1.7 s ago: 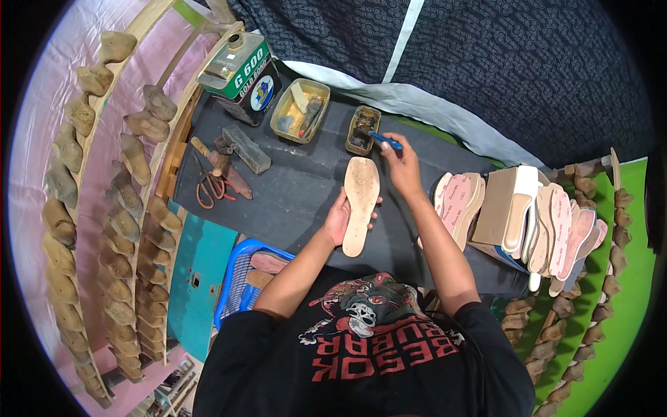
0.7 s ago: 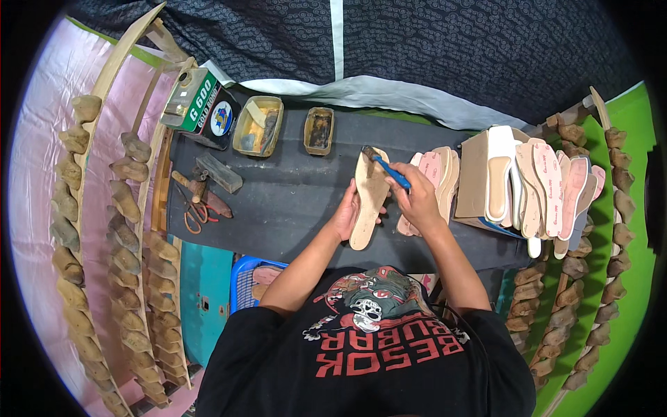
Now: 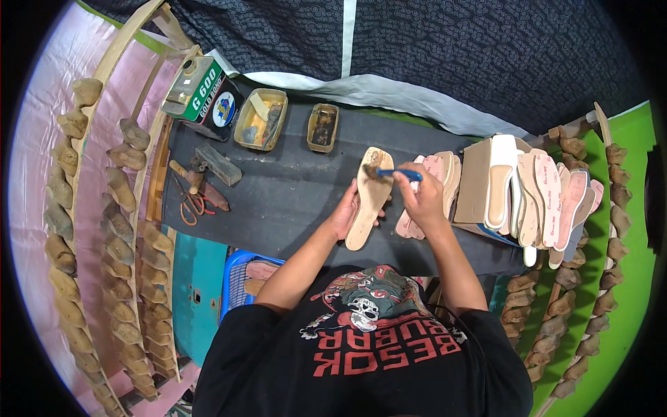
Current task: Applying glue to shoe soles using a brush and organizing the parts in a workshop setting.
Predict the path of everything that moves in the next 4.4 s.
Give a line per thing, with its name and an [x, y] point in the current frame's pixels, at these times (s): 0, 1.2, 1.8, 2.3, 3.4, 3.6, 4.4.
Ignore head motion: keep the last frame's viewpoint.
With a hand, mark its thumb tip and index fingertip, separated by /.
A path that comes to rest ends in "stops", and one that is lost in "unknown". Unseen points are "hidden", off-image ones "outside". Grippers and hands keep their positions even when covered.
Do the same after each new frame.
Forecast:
tan shoe insole: [370, 199] [374, 199] [388, 202] [389, 192] [346, 200] [336, 202] [334, 194]
blue-handled glue brush: [394, 173] [396, 163] [428, 156] [433, 171] [368, 137] [344, 129] [346, 144]
left hand: [354, 179]/[384, 188] [359, 178]/[388, 188] [376, 182]/[403, 195] [377, 172]/[405, 184] [327, 185]/[357, 183] [314, 190]/[344, 185] [313, 180]/[344, 177]
right hand: [396, 177]/[401, 171] [394, 164]/[402, 157] [429, 157]/[437, 151] [433, 176]/[439, 169] [371, 139]/[375, 132] [346, 131]/[349, 126] [351, 149]/[356, 139]

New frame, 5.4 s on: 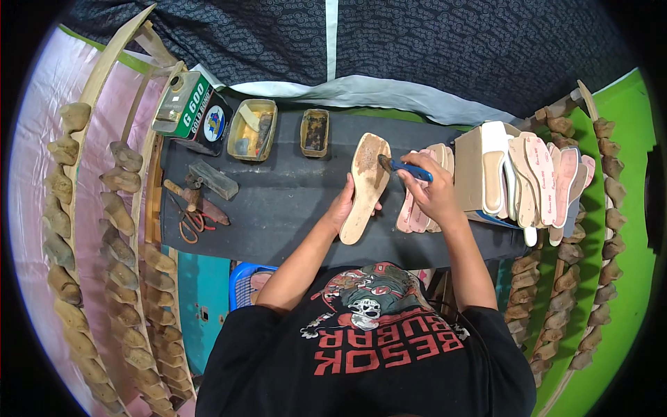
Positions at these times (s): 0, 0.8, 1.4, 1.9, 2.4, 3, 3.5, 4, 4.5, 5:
tan shoe insole: [367, 188] [377, 186] [380, 189] [376, 184] [383, 183] [363, 180] [369, 180] [371, 180] [356, 179] [325, 193]
blue-handled glue brush: [405, 168] [396, 193] [401, 184] [394, 182] [422, 170] [410, 161] [421, 167] [412, 179] [401, 175] [351, 140]
left hand: [346, 173]/[377, 184] [355, 168]/[386, 176] [362, 173]/[390, 181] [354, 169]/[385, 178] [362, 165]/[394, 181] [340, 166]/[374, 175] [346, 164]/[379, 173] [349, 165]/[380, 177] [333, 165]/[366, 173] [300, 185]/[332, 180]
right hand: [400, 176]/[407, 162] [390, 197]/[396, 188] [396, 186]/[402, 179] [392, 182]/[394, 175] [420, 171]/[423, 168] [409, 159]/[411, 157] [420, 166]/[423, 164] [410, 178]/[414, 175] [398, 176]/[402, 172] [348, 138]/[352, 137]

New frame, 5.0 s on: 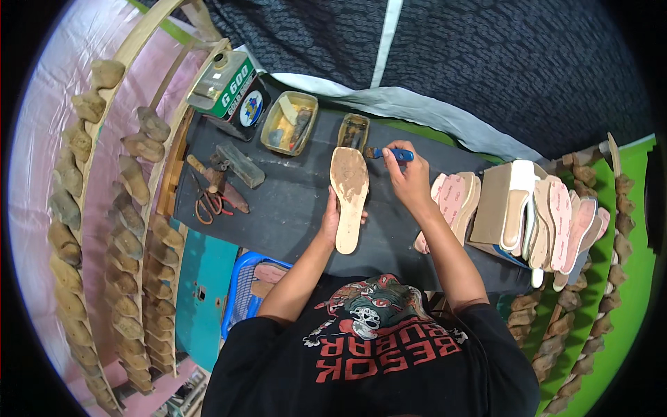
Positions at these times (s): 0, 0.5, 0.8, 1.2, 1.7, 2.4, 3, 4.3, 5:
tan shoe insole: [350, 199] [331, 211] [335, 207] [361, 207] [388, 208] [402, 206] [405, 203] [402, 190] [405, 191]
blue-handled glue brush: [389, 153] [364, 144] [370, 142] [384, 186] [411, 201] [430, 202] [437, 197] [444, 200] [443, 204]
left hand: [328, 187]/[359, 188] [311, 202]/[336, 197] [315, 196]/[340, 192] [341, 193]/[370, 198] [369, 189]/[396, 199] [387, 188]/[410, 199] [391, 187]/[412, 199] [384, 173]/[411, 183] [386, 174]/[413, 182]
right hand: [387, 151]/[390, 151] [359, 143]/[366, 143] [368, 140]/[373, 141] [383, 189]/[387, 184] [407, 204]/[412, 197] [426, 204]/[430, 198] [435, 198]/[439, 193] [443, 199]/[445, 196] [443, 202]/[446, 200]

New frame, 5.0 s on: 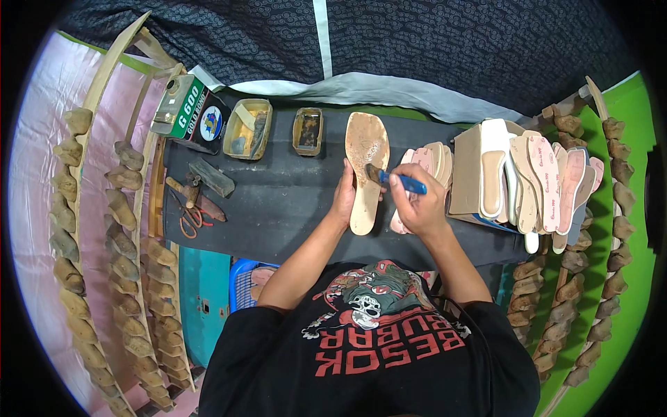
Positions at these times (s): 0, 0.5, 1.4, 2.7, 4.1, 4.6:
tan shoe insole: [367, 173] [366, 174] [350, 177] [307, 202] [334, 161] [343, 162]
blue-handled glue brush: [396, 179] [419, 163] [392, 161] [322, 132] [363, 196] [371, 177]
left hand: [342, 160]/[375, 163] [341, 162]/[376, 168] [325, 167]/[358, 170] [286, 198]/[315, 192] [308, 154]/[343, 153] [317, 154]/[350, 151]
right hand: [395, 178]/[399, 174] [416, 160]/[419, 158] [387, 160]/[393, 157] [321, 133]/[324, 131] [362, 197]/[364, 191] [370, 179]/[374, 172]

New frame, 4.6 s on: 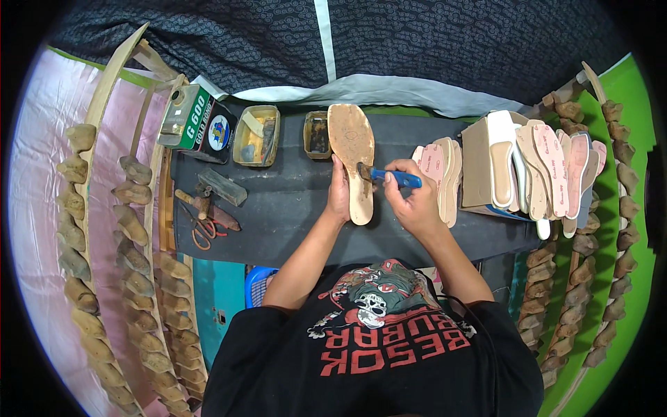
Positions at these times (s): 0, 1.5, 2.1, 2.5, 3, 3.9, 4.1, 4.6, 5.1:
blue-handled glue brush: [389, 175] [391, 171] [383, 196] [386, 189] [391, 177] [393, 169] [387, 184] [393, 179] [407, 170]
left hand: [330, 156]/[363, 151] [345, 157]/[369, 146] [341, 155]/[366, 151] [347, 159]/[373, 153] [349, 157]/[376, 151] [344, 155]/[369, 148] [338, 154]/[365, 148] stops
right hand: [388, 178]/[391, 171] [385, 168]/[390, 164] [374, 203]/[375, 196] [378, 189]/[380, 184] [381, 175]/[384, 174] [382, 168]/[384, 165] [377, 180]/[379, 177] [385, 177]/[385, 173] [399, 168]/[399, 166]

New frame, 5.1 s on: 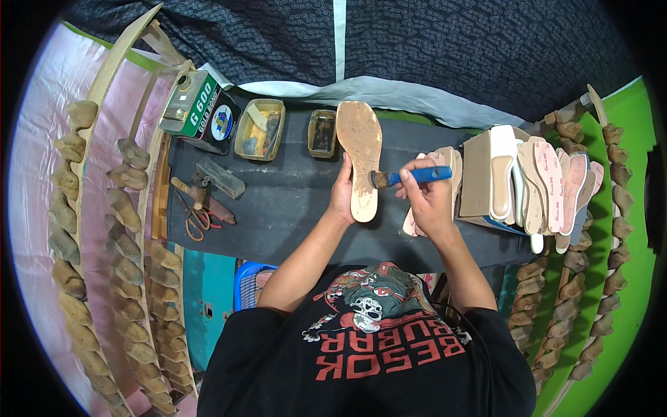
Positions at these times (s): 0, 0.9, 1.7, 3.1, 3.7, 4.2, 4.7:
tan shoe insole: [363, 160] [342, 149] [294, 171] [309, 134] [326, 136] [339, 139] [348, 147]
blue-handled glue brush: [411, 176] [384, 208] [338, 132] [357, 163] [356, 171] [372, 178] [385, 181]
left hand: [340, 153]/[365, 150] [318, 150]/[351, 148] [276, 175]/[300, 167] [287, 137]/[317, 130] [304, 137]/[336, 136] [316, 137]/[348, 141] [325, 142]/[356, 146]
right hand: [403, 173]/[403, 172] [373, 214]/[378, 205] [334, 133]/[338, 134] [352, 168]/[351, 161] [353, 178]/[350, 166] [365, 188]/[362, 176] [377, 193]/[377, 179]

